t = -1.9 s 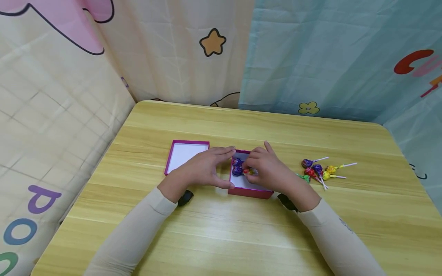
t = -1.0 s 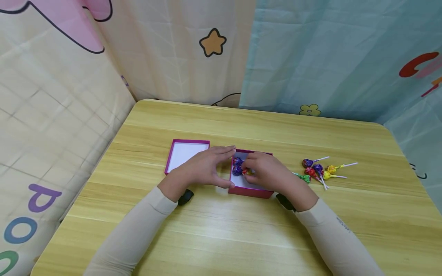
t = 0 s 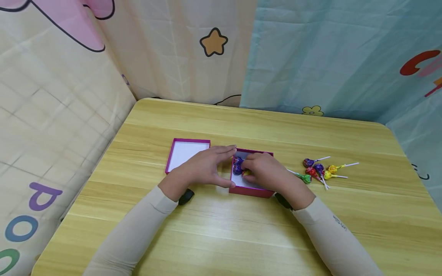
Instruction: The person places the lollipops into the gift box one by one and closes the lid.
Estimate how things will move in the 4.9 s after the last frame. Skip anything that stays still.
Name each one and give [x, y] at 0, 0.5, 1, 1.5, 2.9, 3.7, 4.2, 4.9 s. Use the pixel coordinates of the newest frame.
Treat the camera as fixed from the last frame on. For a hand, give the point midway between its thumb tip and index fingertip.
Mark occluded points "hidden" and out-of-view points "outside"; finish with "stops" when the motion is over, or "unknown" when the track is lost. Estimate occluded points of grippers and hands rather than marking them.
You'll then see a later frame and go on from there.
right hand: [241, 176] [242, 177] [242, 178] [243, 178] [303, 163] [308, 177] stops

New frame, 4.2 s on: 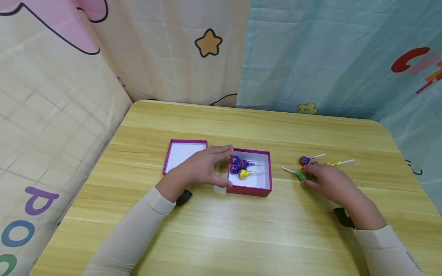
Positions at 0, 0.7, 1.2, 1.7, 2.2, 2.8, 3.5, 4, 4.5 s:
green lollipop: [301, 176] [302, 176] [301, 169] [298, 162] [292, 157] [279, 155] [257, 159] [244, 164] [242, 166]
right hand: [303, 180] [304, 178] [303, 172] [300, 166] [293, 160] [280, 159] [254, 162] [242, 165] [239, 168]

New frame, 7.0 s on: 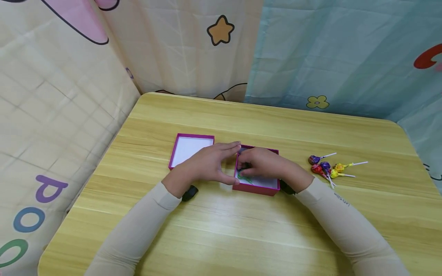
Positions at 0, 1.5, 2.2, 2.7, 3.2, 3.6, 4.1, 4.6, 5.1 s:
right hand: [239, 175] [239, 176] [249, 175] [248, 174] [248, 174] [250, 174] [249, 174] [249, 174] [253, 169]

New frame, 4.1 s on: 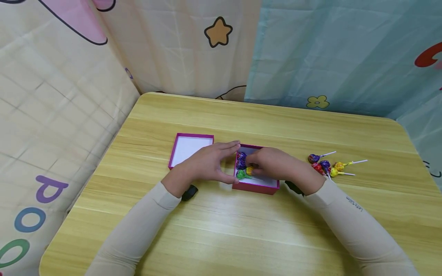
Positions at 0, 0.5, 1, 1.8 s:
right hand: [248, 174] [248, 173] [252, 169] [300, 156]

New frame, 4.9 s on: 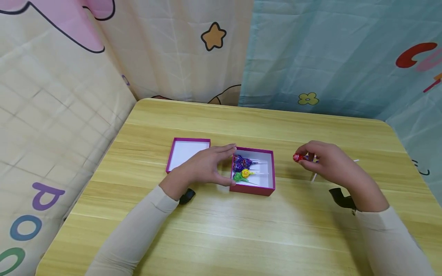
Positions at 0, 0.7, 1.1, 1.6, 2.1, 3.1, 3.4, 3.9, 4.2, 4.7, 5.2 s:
red lollipop: [298, 158] [273, 154] [257, 152] [244, 153] [242, 155] stops
right hand: [297, 162] [272, 157] [256, 155] [242, 155] [239, 157] [236, 158] [237, 157] [239, 157] [243, 156] [273, 150] [307, 150]

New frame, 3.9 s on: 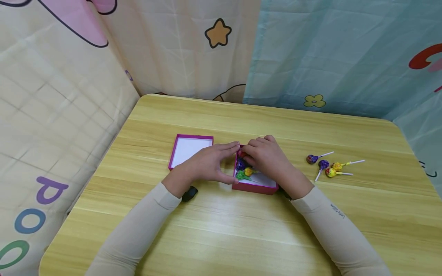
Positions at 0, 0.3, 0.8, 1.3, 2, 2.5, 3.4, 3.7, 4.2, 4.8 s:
yellow lollipop: [331, 172] [331, 172] [331, 172] [331, 172] [331, 172] [332, 174] [334, 171] [329, 168] [305, 159] [267, 155]
right hand: [241, 157] [245, 156] [276, 150] [311, 152] [336, 165] [331, 176] [333, 174] [329, 170] [303, 163] [263, 158]

